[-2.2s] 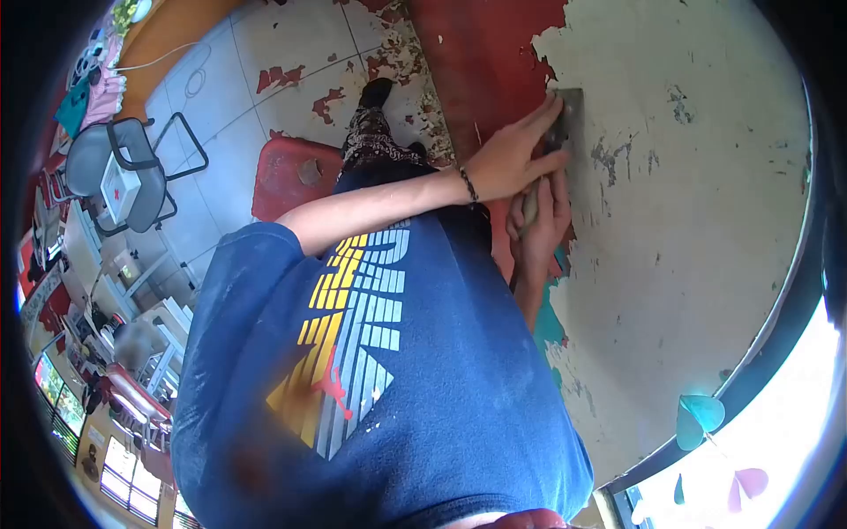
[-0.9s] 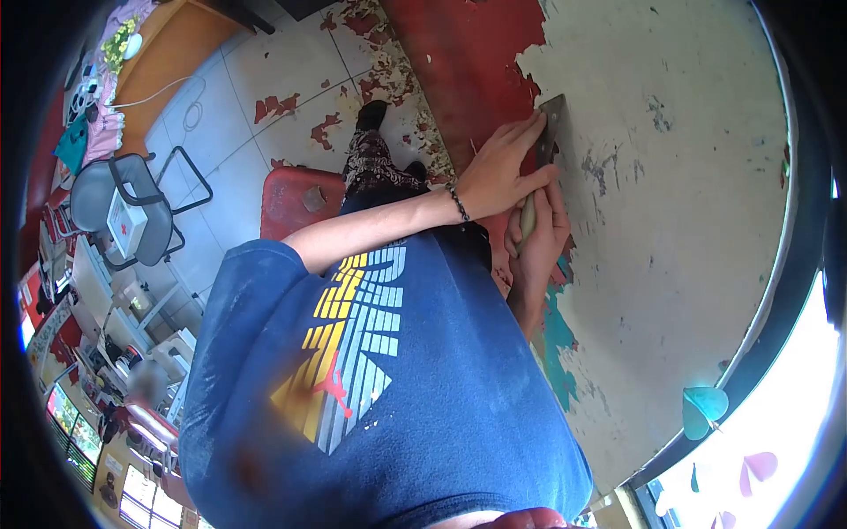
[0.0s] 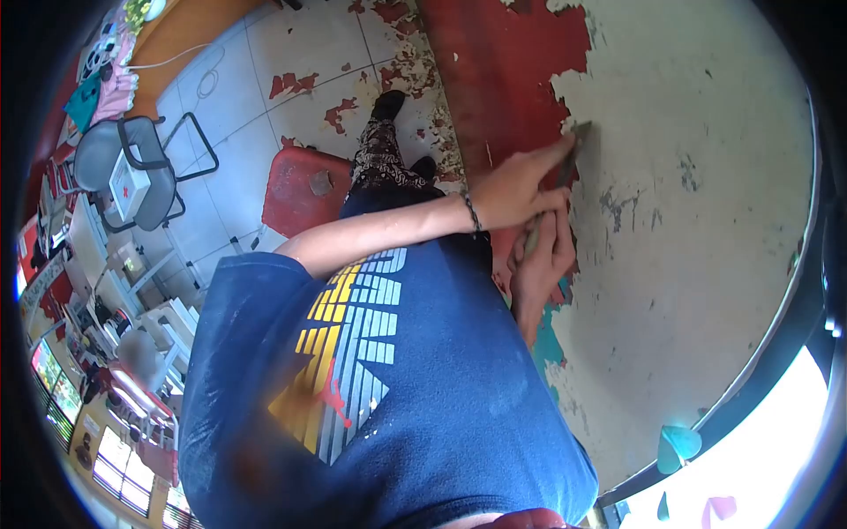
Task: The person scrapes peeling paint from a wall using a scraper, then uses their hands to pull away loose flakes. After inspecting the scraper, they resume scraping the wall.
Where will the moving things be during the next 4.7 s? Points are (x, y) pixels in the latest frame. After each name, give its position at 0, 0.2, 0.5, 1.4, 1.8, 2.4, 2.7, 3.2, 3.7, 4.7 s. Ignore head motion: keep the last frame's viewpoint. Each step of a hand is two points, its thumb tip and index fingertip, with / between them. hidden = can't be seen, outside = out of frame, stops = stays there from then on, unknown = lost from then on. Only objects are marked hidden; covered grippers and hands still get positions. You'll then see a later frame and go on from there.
metal paint scraper with wooden handle: (562, 179) (557, 167) (562, 166) (561, 162) (557, 174) (555, 173) (556, 170) (557, 163) (555, 161) (548, 147)
left hand: (568, 186)/(570, 126) (566, 183)/(568, 118) (569, 187)/(570, 121) (570, 182)/(566, 122) (562, 182)/(560, 123) (561, 189)/(561, 130) (564, 184)/(562, 126) (565, 178)/(565, 123) (562, 170)/(567, 121) (556, 168)/(553, 121)
right hand: (550, 212)/(548, 189) (548, 202)/(539, 182) (557, 206)/(543, 193) (550, 197)/(544, 177) (546, 204)/(541, 186) (549, 205)/(537, 189) (550, 204)/(540, 188) (550, 194)/(544, 176) (547, 192)/(544, 168) (547, 179)/(542, 156)

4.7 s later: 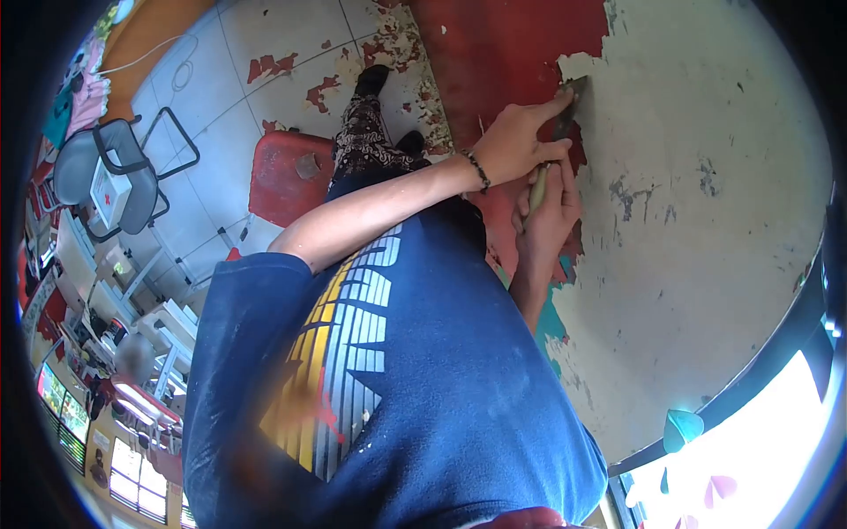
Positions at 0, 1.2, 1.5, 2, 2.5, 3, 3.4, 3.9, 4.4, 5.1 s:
metal paint scraper with wooden handle: (559, 134) (561, 137) (559, 126) (564, 112) (580, 106) (593, 151) (588, 173) (593, 171) (594, 166) (587, 152)
left hand: (566, 155)/(562, 105) (564, 154)/(562, 93) (563, 148)/(560, 94) (570, 131)/(567, 74) (591, 133)/(588, 62) (600, 166)/(624, 94) (601, 194)/(631, 118) (598, 190)/(630, 114) (600, 179)/(631, 102) (590, 170)/(623, 96)
right hand: (558, 167)/(551, 142) (556, 166)/(552, 143) (554, 174)/(552, 151) (560, 148)/(558, 120) (570, 154)/(569, 128) (583, 180)/(573, 162) (576, 204)/(569, 183) (583, 197)/(574, 178) (587, 190)/(579, 169) (568, 187)/(558, 168)

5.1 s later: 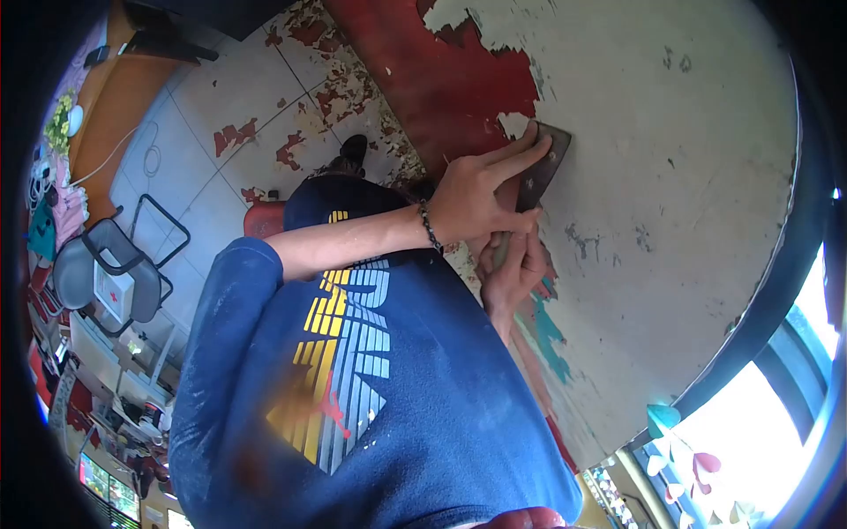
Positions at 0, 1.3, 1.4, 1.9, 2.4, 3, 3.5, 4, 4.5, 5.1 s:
metal paint scraper with wooden handle: (527, 198) (530, 186) (531, 194) (521, 165) (530, 186) (518, 145) (522, 176) (522, 180) (524, 190) (516, 178)
left hand: (532, 216)/(548, 139) (537, 204)/(539, 124) (537, 209)/(543, 129) (537, 185)/(526, 108) (540, 206)/(544, 131) (531, 161)/(523, 90) (532, 201)/(537, 126) (530, 201)/(538, 128) (532, 202)/(537, 129) (523, 181)/(521, 118)
right hand: (517, 231)/(506, 215) (529, 215)/(518, 192) (529, 222)/(520, 200) (522, 199)/(510, 177) (529, 219)/(517, 199) (527, 193)/(517, 177) (518, 215)/(501, 203) (518, 218)/(505, 206) (524, 214)/(513, 196) (514, 207)/(512, 185)

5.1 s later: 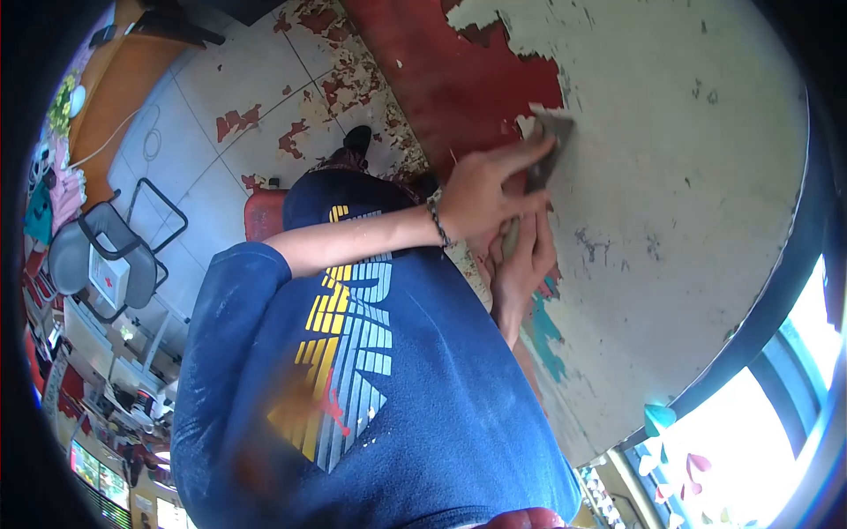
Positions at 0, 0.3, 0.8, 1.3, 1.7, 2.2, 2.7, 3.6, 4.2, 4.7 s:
metal paint scraper with wooden handle: (535, 184) (532, 190) (529, 188) (532, 196) (525, 186) (520, 175) (535, 202) (560, 212) (556, 191) (562, 198)
left hand: (542, 188)/(546, 126) (542, 200)/(551, 138) (535, 198)/(544, 137) (541, 204)/(550, 144) (534, 197)/(543, 136) (525, 184)/(524, 127) (541, 211)/(549, 147) (556, 217)/(578, 157) (545, 218)/(574, 139) (556, 221)/(574, 139)
right hand: (531, 213)/(529, 190) (527, 222)/(520, 200) (523, 215)/(515, 197) (529, 216)/(518, 200) (520, 213)/(510, 197) (519, 204)/(513, 187) (510, 248)/(528, 217) (541, 249)/(559, 216) (546, 225)/(554, 196) (554, 229)/(546, 207)

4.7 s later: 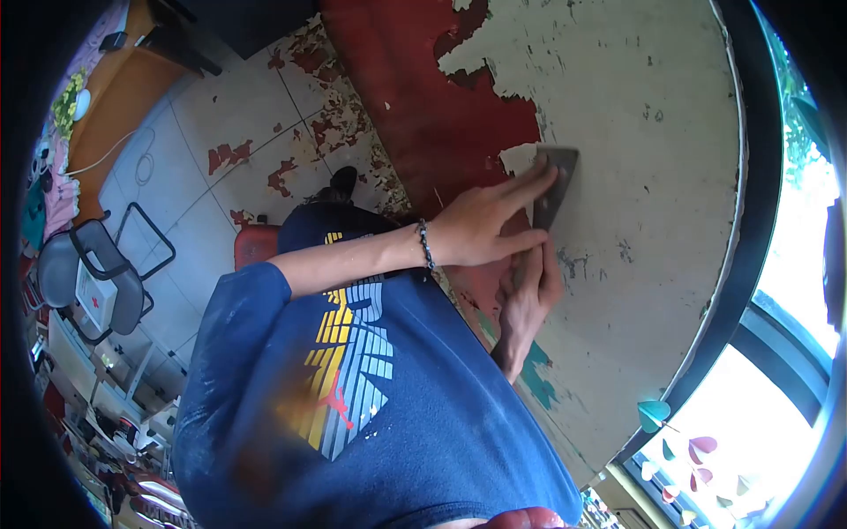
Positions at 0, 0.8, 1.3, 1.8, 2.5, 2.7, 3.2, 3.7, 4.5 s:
metal paint scraper with wooden handle: (543, 218) (537, 222) (537, 231) (530, 188) (533, 221) (531, 217) (532, 218) (527, 208) (479, 294)
left hand: (538, 238)/(550, 166) (528, 238)/(551, 168) (534, 246)/(557, 173) (535, 212)/(542, 141) (541, 222)/(549, 159) (542, 223)/(546, 158) (544, 224)/(546, 157) (538, 215)/(543, 148) (482, 274)/(483, 243)
right hand: (537, 246)/(528, 229) (530, 248)/(531, 223) (529, 251)/(525, 231) (522, 231)/(522, 208) (519, 246)/(517, 222) (518, 248)/(520, 223) (522, 249)/(520, 229) (525, 234)/(518, 218) (472, 317)/(466, 298)

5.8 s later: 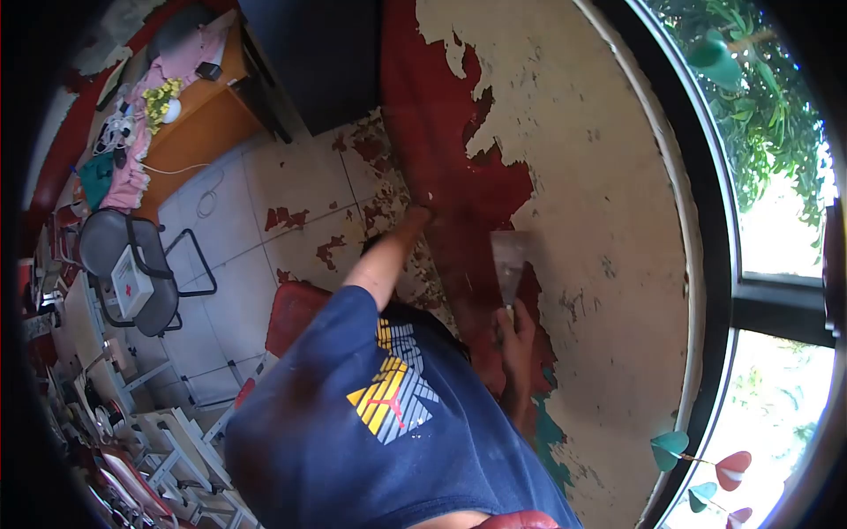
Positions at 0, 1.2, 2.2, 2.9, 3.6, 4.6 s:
metal paint scraper with wooden handle: (508, 288) (499, 222) (442, 129) (450, 125) (431, 141) (459, 137)
left hand: (467, 194)/(457, 172) (475, 166)/(474, 149) (439, 128)/(439, 128) (440, 127)/(454, 139) (429, 145)/(449, 156) (467, 144)/(471, 161)
right hand: (503, 310)/(501, 301) (495, 251)/(505, 232) (411, 130)/(434, 139) (433, 120)/(450, 138) (413, 131)/(434, 152) (432, 124)/(450, 137)

